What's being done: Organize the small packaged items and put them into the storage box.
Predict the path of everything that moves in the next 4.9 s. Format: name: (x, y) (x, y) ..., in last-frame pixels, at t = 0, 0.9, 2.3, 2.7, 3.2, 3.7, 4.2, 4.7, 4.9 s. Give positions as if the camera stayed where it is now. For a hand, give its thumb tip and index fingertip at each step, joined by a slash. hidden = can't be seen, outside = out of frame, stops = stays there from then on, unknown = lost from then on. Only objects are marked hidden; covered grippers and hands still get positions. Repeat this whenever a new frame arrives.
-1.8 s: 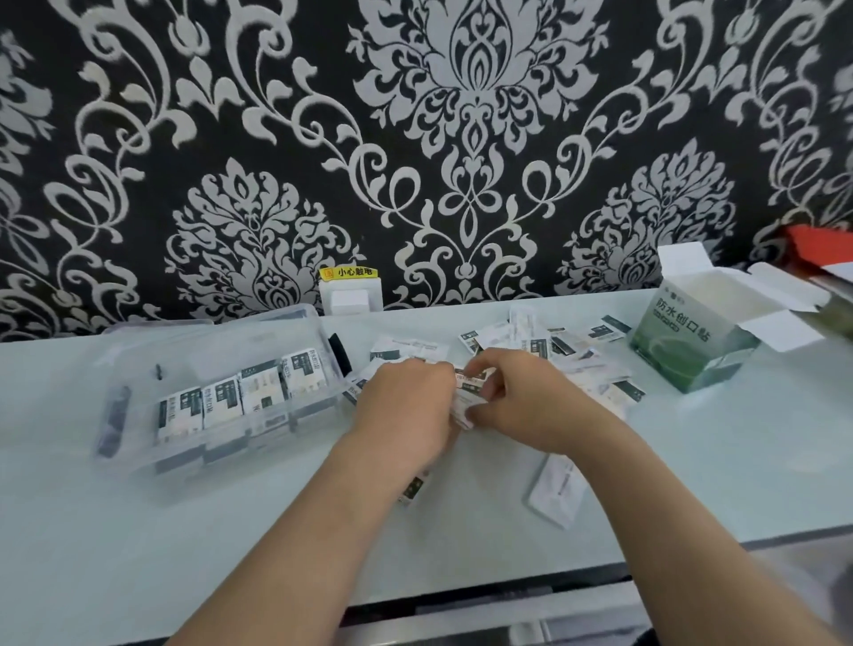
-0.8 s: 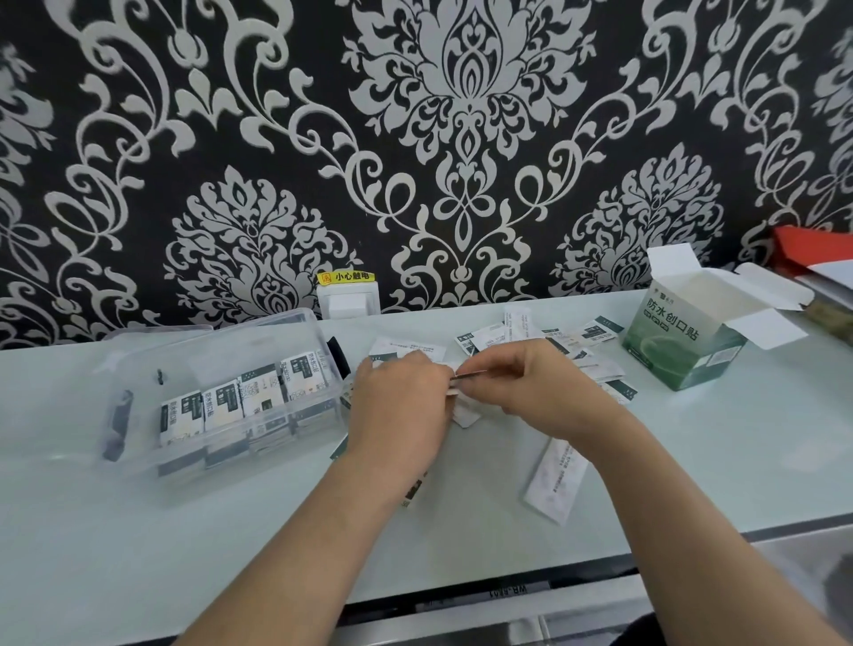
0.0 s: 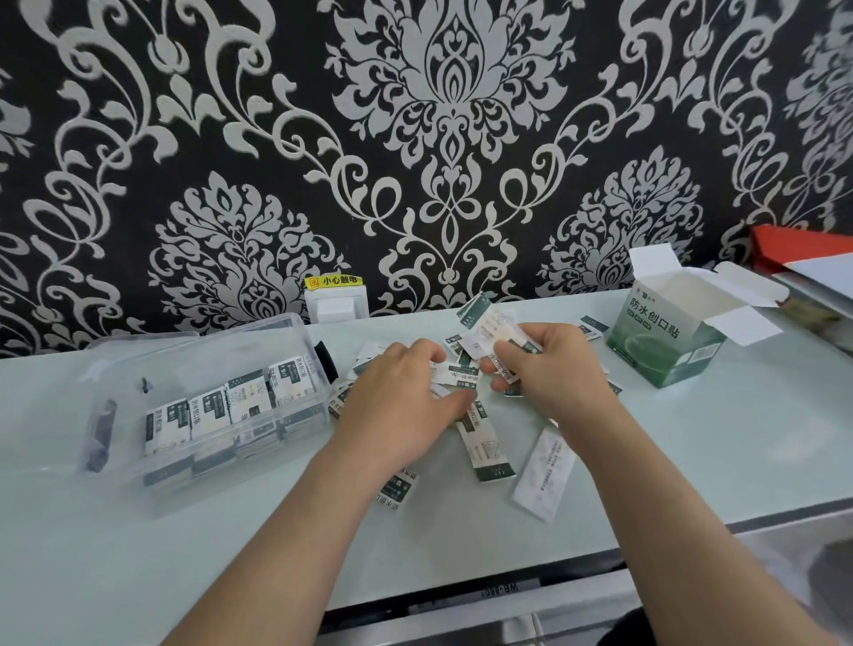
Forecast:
stack of bandage packets: (496, 333) (498, 352) (467, 323) (455, 357) (428, 347) (370, 357) (267, 349) (186, 391) (176, 400)
left hand: (477, 387)/(446, 350) (455, 402)/(449, 384) (424, 296)/(440, 315) (440, 299)/(466, 302) (415, 285)/(422, 324) (341, 300)/(358, 336) (238, 350)/(270, 332) (143, 354)/(175, 342) (131, 360)/(175, 334)
right hand: (499, 344)/(482, 346) (500, 358)/(488, 360) (477, 331)/(454, 337) (449, 339)/(428, 356) (433, 339)/(408, 336) (362, 377)/(387, 370) (303, 341)/(276, 341) (155, 384)/(172, 373) (170, 390)/(162, 380)

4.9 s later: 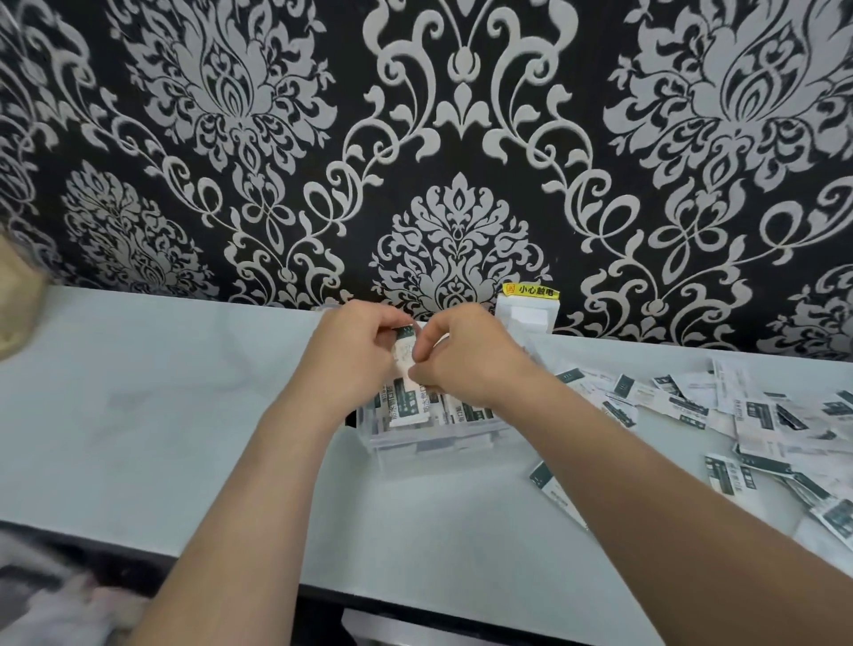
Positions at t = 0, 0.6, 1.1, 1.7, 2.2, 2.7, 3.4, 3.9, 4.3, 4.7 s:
stack of bandage packets: (407, 378) (390, 398) stops
stack of bandage packets: hidden hidden hidden (627, 419) (625, 395) (716, 386) (773, 404) (758, 390) (830, 393) (820, 408)
green and white bandage packet: (734, 485) (734, 485) (734, 485) (734, 485) (734, 485) (734, 485) (734, 485) (734, 485) (752, 513) (718, 511)
green and white bandage packet: (557, 493) (585, 511) (614, 530) (610, 518) stops
left hand: (383, 335)/(417, 319) (375, 324)/(397, 301) (619, 524)/(633, 476) (593, 453)/(615, 450) (622, 373)/(611, 385) (697, 409)/(722, 387) (633, 435)/(638, 409) (727, 377)/(721, 357) (763, 486)/(755, 437) (732, 506)/(727, 447)
right hand: (413, 370)/(417, 361) (412, 370)/(399, 359) (668, 409)/(650, 406) (652, 444)/(638, 418) (628, 424)/(636, 419) (717, 371)/(674, 386) (768, 414)/(749, 408) (759, 394)/(738, 384) (825, 392)/(804, 401) (812, 410)/(798, 423)

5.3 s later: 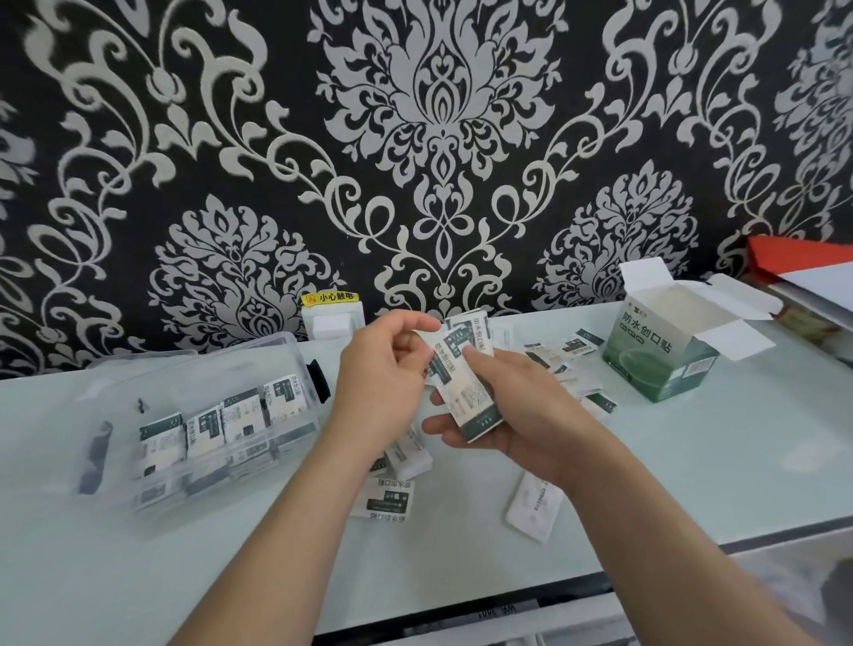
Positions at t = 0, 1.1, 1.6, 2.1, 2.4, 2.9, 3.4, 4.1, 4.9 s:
stack of bandage packets: (462, 373) (413, 346) (416, 387) (421, 372) (383, 358) (221, 347) (206, 396) (198, 437) (194, 431)
left hand: (421, 342)/(444, 324) (442, 317)/(421, 310) (415, 293)/(427, 338) (443, 415)/(444, 338) (416, 399)/(400, 344) (196, 339)/(184, 322) (172, 377)/(163, 364) (141, 446)/(155, 442) (341, 447)/(385, 443)
right hand: (458, 346)/(432, 365) (417, 360)/(402, 365) (392, 375)/(400, 391) (396, 362)/(379, 370) (362, 362)/(362, 364) (180, 394)/(217, 389) (198, 400)/(192, 389) (212, 426)/(204, 421) (374, 349)/(355, 352)

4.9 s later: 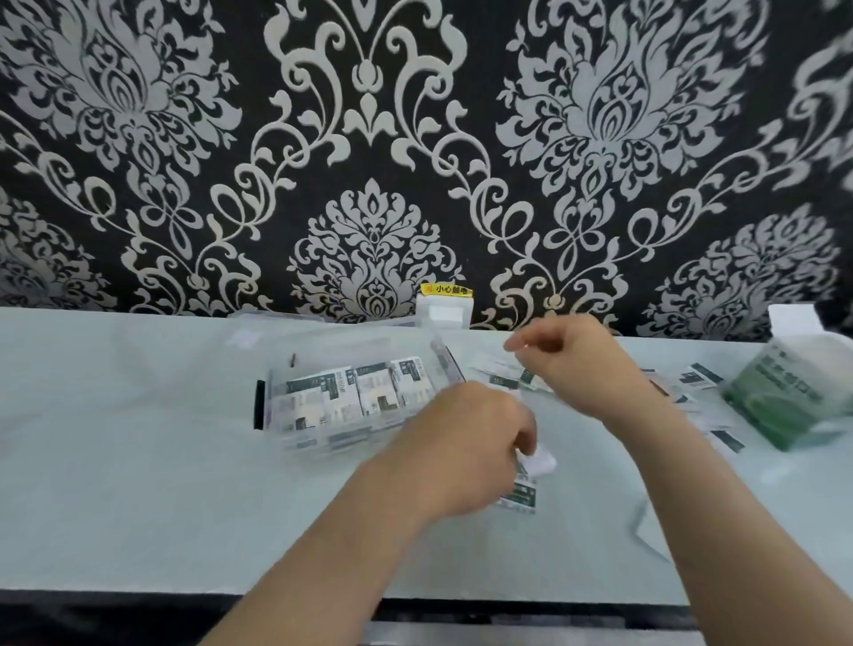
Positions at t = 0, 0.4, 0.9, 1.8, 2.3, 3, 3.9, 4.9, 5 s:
stack of bandage packets: hidden hidden hidden (637, 402) (612, 412) (574, 420) (605, 387) (611, 375) (611, 378)
left hand: (499, 433)/(535, 437) (528, 442)/(523, 416) (566, 443)/(529, 385) (648, 421)/(663, 420) (566, 469)/(546, 382) (541, 419)/(547, 388) (571, 315)/(590, 310) (597, 356)/(604, 327) (600, 367)/(605, 330)
right hand: (522, 347)/(501, 346) (562, 401)/(555, 377) (599, 399)/(625, 365) (619, 376)/(590, 375) (609, 408)/(590, 376) (541, 464)/(570, 433) (588, 355)/(576, 377) (595, 355)/(582, 352) (583, 361)/(578, 355)

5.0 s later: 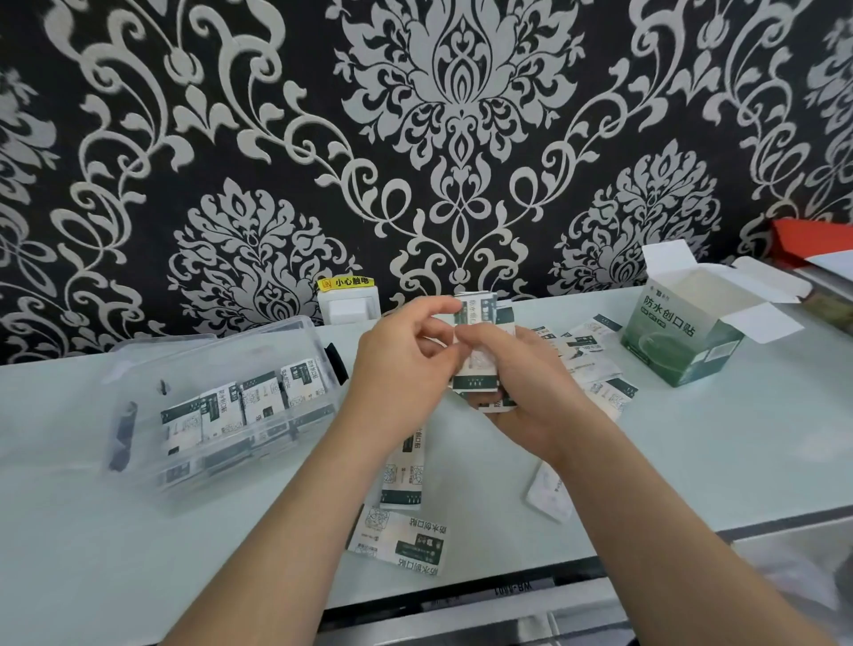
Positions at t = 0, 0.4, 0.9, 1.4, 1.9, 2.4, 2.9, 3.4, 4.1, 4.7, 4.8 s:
stack of bandage packets: (480, 349) (487, 381) (493, 396) (479, 404) (535, 363) (501, 352) (466, 362) (400, 359) (237, 364) (279, 365) (283, 367)
green and white bandage packet: (399, 539) (417, 549) hidden hidden hidden hidden hidden hidden hidden hidden hidden
left hand: (468, 339)/(466, 301) (417, 571)/(462, 418) (439, 492)/(447, 397) (467, 441)/(456, 412) (470, 437)/(456, 420) (500, 354)/(481, 339) (490, 413)/(483, 310) (371, 336)/(393, 325) (201, 345)/(227, 328) (277, 357)/(265, 344) (286, 365)/(278, 356)
right hand: (451, 336)/(447, 330) (451, 359)/(448, 361) (455, 360)/(453, 359) (460, 458)/(471, 419) (503, 324)/(498, 325) (462, 313)/(450, 328) (444, 382)/(435, 374) (391, 378)/(341, 355) (254, 374)/(238, 371) (290, 378)/(275, 389) (291, 379)/(276, 388)

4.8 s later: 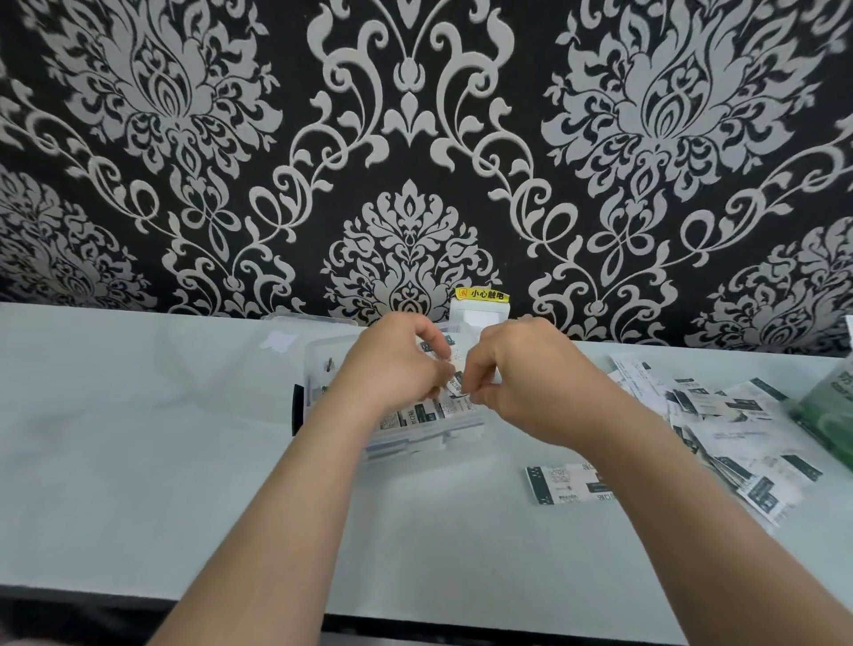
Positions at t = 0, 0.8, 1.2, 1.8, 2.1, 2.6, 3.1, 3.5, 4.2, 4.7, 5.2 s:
stack of bandage packets: (450, 369) (454, 389) stops
stack of bandage packets: hidden hidden hidden (723, 444) (660, 439) (674, 396) (724, 394) (708, 399) (683, 409) (672, 375) (691, 399)
white bandage packet: (757, 563) (757, 563) (757, 563) (793, 537) hidden hidden hidden hidden hidden hidden hidden
left hand: (451, 367)/(448, 358) (442, 378)/(447, 363) (445, 343)/(473, 347) (809, 611)/(819, 542) (665, 512)/(674, 486) (672, 450)/(667, 426) (658, 409)/(656, 427) (666, 368)/(678, 360) (700, 435)/(676, 408) (667, 363)/(660, 366) (739, 428)/(735, 387)
right hand: (466, 383)/(452, 389) (502, 361)/(498, 372) (576, 433)/(559, 412) (758, 474)/(700, 413) (689, 457)/(667, 427) (716, 406)/(706, 407) (746, 419)/(754, 418) (722, 405)/(692, 389) (688, 376)/(682, 395) (692, 345)/(660, 345) (693, 353)/(683, 350)

